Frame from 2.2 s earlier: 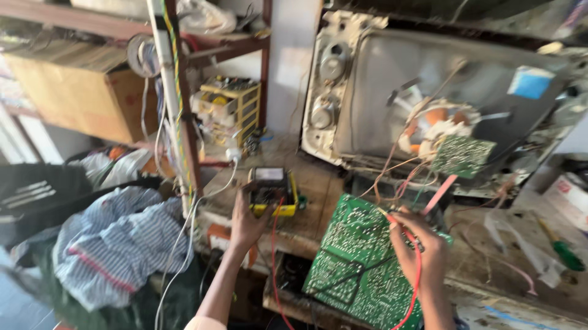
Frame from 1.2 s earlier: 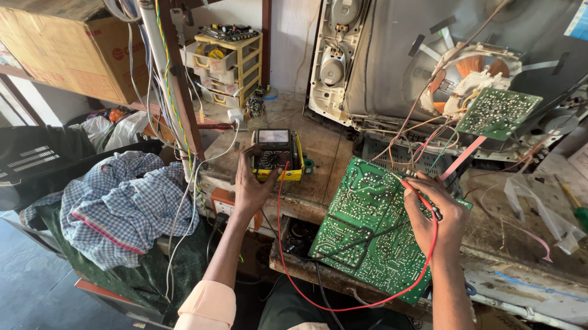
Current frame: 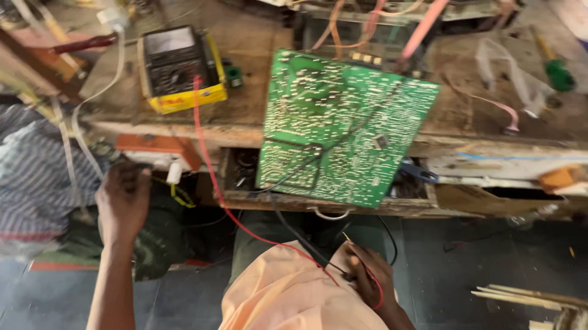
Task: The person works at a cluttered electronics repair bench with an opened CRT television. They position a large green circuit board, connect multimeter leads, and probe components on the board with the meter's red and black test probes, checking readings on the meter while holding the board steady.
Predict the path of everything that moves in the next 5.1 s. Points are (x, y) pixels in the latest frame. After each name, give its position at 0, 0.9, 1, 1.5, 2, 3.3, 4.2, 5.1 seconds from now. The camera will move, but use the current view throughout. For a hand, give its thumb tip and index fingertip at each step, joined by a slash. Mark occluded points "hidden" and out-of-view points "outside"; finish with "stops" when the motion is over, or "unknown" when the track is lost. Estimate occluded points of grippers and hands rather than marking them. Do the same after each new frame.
red test probe: (361, 259) (357, 255) (357, 256) (356, 255) (355, 255) (366, 247) (355, 264) (267, 241)
left hand: (145, 171)/(135, 167) (134, 168)/(135, 166) (134, 169)/(134, 166) (132, 171)/(132, 168) (127, 180)/(118, 173) (302, 258)/(302, 247) (323, 271)/(333, 238) (282, 239)/(291, 220)
right hand: (354, 259)/(352, 246) (347, 250)/(345, 239) (346, 251)/(344, 239) (346, 250)/(344, 239) (346, 251)/(344, 239) (359, 243)/(355, 233) (343, 263)/(352, 253) outside

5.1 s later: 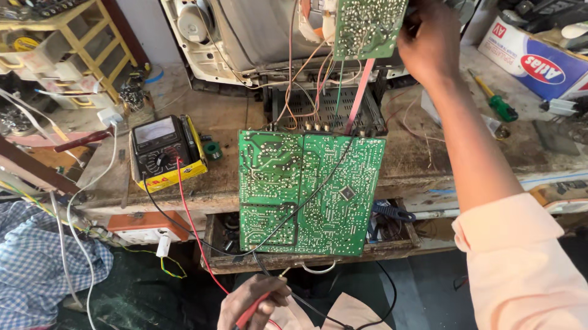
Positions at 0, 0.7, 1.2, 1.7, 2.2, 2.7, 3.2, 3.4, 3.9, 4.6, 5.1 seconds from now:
red test probe: (254, 307) (209, 275) (213, 243) (210, 237) (212, 236) (212, 236) (212, 236) (215, 237) (219, 236) (213, 240) (213, 239)
black test probe: hidden (505, 118) (513, 249) (400, 213) (388, 210) (388, 212) stops
left hand: (268, 303)/(278, 280) (225, 257)/(230, 237) (224, 225)/(220, 207) (227, 219)/(214, 207) (237, 220)/(224, 207) (235, 222)/(224, 208) (237, 222)/(224, 207) (238, 222)/(226, 208) (236, 220)/(230, 208) (229, 223)/(223, 209) (228, 223)/(222, 209)
right hand: (407, 24)/(408, 6) (489, 135)/(511, 129) (477, 239)/(495, 238) (387, 207)/(399, 189) (373, 203)/(385, 185) (375, 204)/(384, 187) stops

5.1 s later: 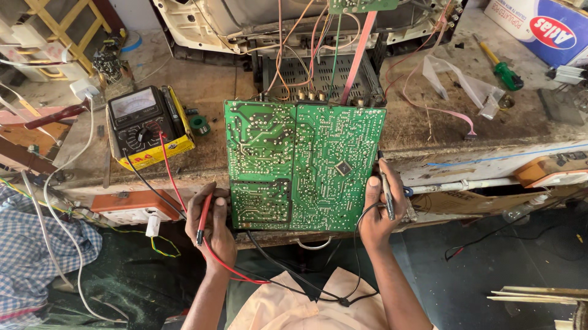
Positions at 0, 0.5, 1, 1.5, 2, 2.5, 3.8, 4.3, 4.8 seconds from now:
black test probe: (386, 190) (386, 191) (384, 190) (388, 193) (363, 196) (346, 193) (341, 186) stops
right hand: (373, 181)/(383, 164) (374, 182)/(381, 164) (372, 182)/(380, 164) (379, 185)/(387, 166) (351, 184)/(359, 171) (336, 185)/(339, 170) (329, 181)/(331, 165) stops

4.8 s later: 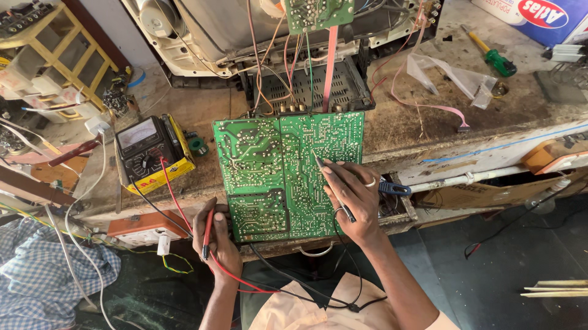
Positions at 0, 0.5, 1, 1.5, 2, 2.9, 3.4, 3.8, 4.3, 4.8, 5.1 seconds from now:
black test probe: (336, 190) (337, 190) (343, 191) (348, 191) stops
right hand: (325, 187)/(324, 170) (325, 186)/(325, 168) (331, 184)/(334, 168) (336, 185)/(340, 169) (337, 186)/(340, 168) (339, 187)/(340, 171) (335, 187)/(339, 170) (336, 186)/(339, 169) (337, 186)/(341, 169) stops

